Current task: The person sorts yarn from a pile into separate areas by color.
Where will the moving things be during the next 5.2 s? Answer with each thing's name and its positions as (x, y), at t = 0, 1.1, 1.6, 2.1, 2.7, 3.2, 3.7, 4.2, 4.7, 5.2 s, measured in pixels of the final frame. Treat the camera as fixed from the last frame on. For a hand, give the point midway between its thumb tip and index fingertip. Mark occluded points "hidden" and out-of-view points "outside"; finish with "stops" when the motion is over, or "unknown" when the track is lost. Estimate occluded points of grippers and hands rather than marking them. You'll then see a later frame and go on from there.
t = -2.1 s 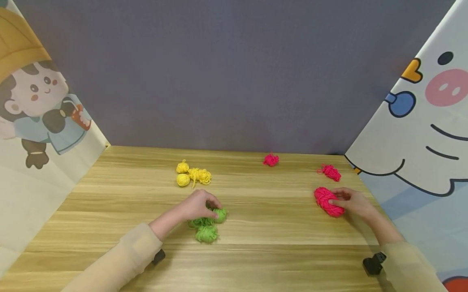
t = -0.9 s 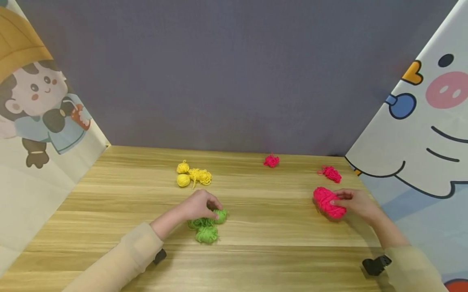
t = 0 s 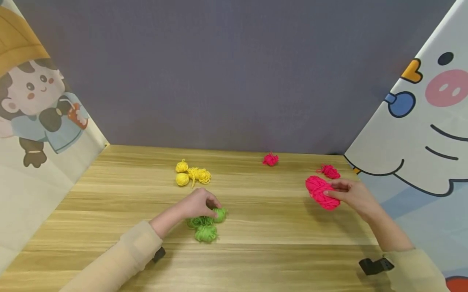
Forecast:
large pink yarn skein: (322, 193) (296, 201) (284, 210) (279, 220) (279, 225) stops
left hand: (221, 216) (221, 215) (221, 216) (221, 216) (222, 216) (223, 216) (237, 211) (263, 213) (276, 216) (275, 215)
right hand: (329, 189) (303, 198) (290, 208) (284, 217) (283, 223) (282, 223) (289, 211) (298, 189) (294, 170) (287, 159)

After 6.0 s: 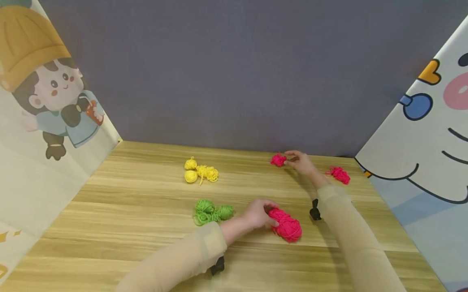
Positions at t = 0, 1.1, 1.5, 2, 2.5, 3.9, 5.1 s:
small pink yarn ball: (278, 161) (278, 161) (280, 163) (280, 162) (282, 163) (302, 167) (307, 196)
right hand: (288, 158) (281, 161) (283, 162) (282, 163) (284, 163) (305, 167) (311, 200)

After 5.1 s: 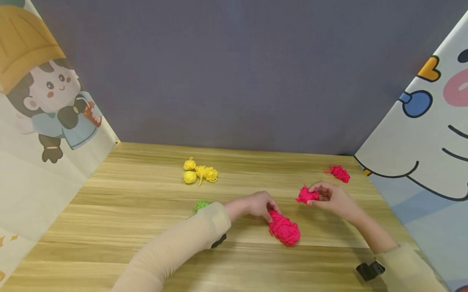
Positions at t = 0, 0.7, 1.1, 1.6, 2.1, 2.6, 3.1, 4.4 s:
large pink yarn skein: (284, 228) (280, 227) (279, 225) (279, 226) (278, 226) (282, 238) stops
small pink yarn ball: (308, 195) (304, 214) (305, 224) (302, 230) stops
left hand: (279, 221) (278, 218) (278, 216) (278, 214) (285, 214) (293, 218) (302, 225) (307, 234)
right hand: (312, 199) (307, 219) (308, 228) (306, 234) (305, 234) (315, 223) (336, 192) (344, 170)

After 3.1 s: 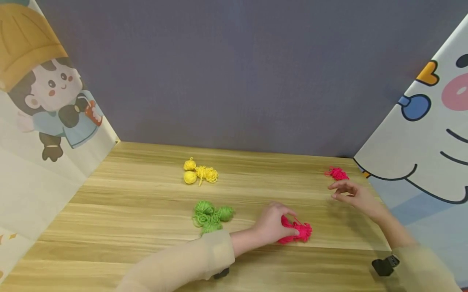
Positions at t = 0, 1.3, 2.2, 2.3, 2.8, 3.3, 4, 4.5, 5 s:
left hand: (302, 226) (306, 235) stops
right hand: (335, 193) (343, 172) (341, 176) (341, 176) (342, 176) (341, 176) (342, 176) stops

